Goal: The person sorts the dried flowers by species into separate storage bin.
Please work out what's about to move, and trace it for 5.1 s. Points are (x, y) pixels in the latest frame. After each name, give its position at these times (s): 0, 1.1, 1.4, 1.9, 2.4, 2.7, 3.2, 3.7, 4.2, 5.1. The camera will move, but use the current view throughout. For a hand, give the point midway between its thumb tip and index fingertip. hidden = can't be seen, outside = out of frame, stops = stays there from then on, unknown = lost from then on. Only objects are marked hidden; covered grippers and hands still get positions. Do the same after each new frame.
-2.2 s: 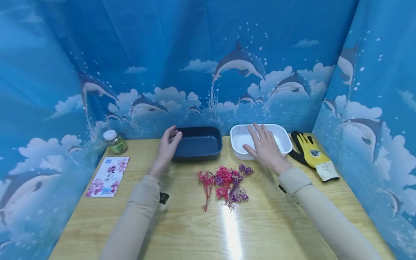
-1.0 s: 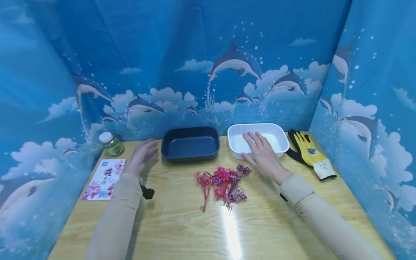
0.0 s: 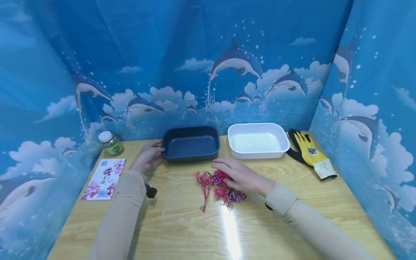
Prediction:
small purple dried flower sprig: (214, 180) (213, 177) (214, 176) (215, 172) (215, 163) (214, 158) (214, 148) (205, 142) (195, 140) (175, 145)
right hand: (217, 173) (211, 184) (211, 180) (211, 171) (212, 158) (214, 148) (213, 139) (203, 133) (194, 132) (185, 132)

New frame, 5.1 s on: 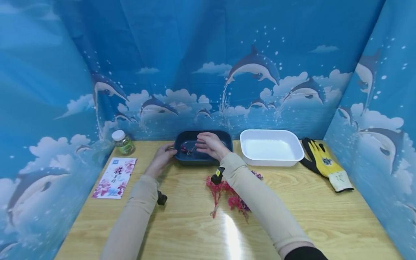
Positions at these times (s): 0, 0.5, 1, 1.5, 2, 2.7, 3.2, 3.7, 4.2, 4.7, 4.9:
bushy pink dried flower bunch: (233, 198) (233, 198) (233, 198) (233, 198) (233, 198) (233, 198) (233, 198) (233, 198) (238, 191) stops
right hand: (198, 135) (206, 131) (221, 135) (231, 146) (240, 160) (247, 187) (250, 197) (247, 199) (249, 198) stops

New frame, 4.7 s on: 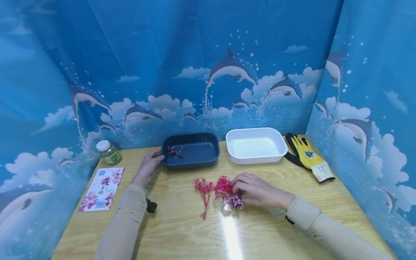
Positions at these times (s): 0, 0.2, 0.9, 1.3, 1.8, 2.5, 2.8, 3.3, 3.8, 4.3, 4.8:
large purple dried flower sprig: (235, 201) (234, 201) (238, 212) (239, 214) (232, 207) (232, 168) (230, 160) (225, 146) (216, 138) (209, 133) (204, 130)
bushy pink dried flower bunch: (223, 188) (224, 189) (224, 199) stops
right hand: (237, 198) (238, 198) (236, 204) (236, 205) (235, 199) (233, 165) (231, 158) (226, 144) (217, 137) (210, 133) (206, 131)

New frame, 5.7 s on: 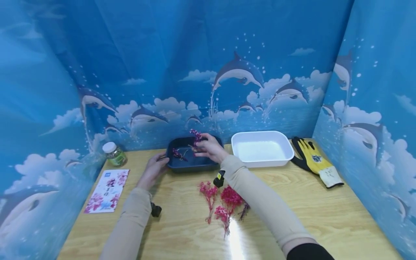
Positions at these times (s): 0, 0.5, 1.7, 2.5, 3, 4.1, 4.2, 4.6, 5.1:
large purple dried flower sprig: (196, 138) (188, 152) stops
purple dried flower sprig: (246, 209) (246, 209) (246, 209) (246, 209) (246, 209) (257, 204) stops
right hand: (197, 139) (196, 140) (223, 143) (235, 164) (239, 182) (246, 206) (246, 206) (248, 207) (249, 201)

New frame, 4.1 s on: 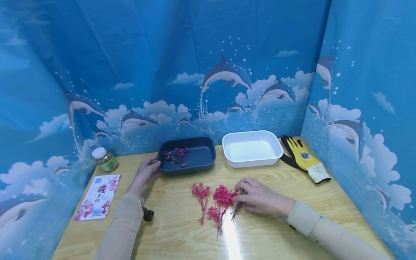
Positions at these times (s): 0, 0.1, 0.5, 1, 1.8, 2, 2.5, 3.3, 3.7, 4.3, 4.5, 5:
purple dried flower sprig: (240, 201) (239, 201) (240, 201) (240, 199) (237, 177) (234, 172) (230, 164) (225, 155) (216, 153) (209, 150) (206, 149) (200, 153)
right hand: (237, 205) (237, 205) (239, 206) (240, 200) (233, 177) (232, 173) (231, 159) (226, 145) (223, 142) (213, 139) (209, 139) (199, 143)

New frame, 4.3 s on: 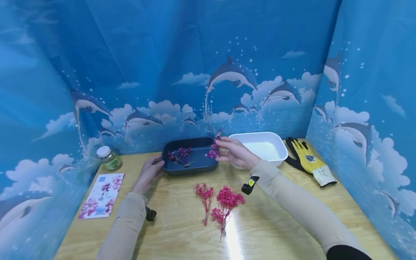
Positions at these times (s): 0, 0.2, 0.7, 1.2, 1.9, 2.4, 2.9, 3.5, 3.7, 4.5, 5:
purple dried flower sprig: (214, 150) (211, 150) (204, 153) (201, 156) (193, 161) stops
left hand: (162, 159) (161, 159) (161, 159) (162, 159) (162, 159) (162, 159) (159, 159) (161, 153) (169, 153) (203, 188) (204, 195)
right hand: (218, 140) (213, 140) (203, 143) (201, 147) (203, 147) (208, 141) (229, 127) (253, 124) (260, 124) (279, 127) (283, 135)

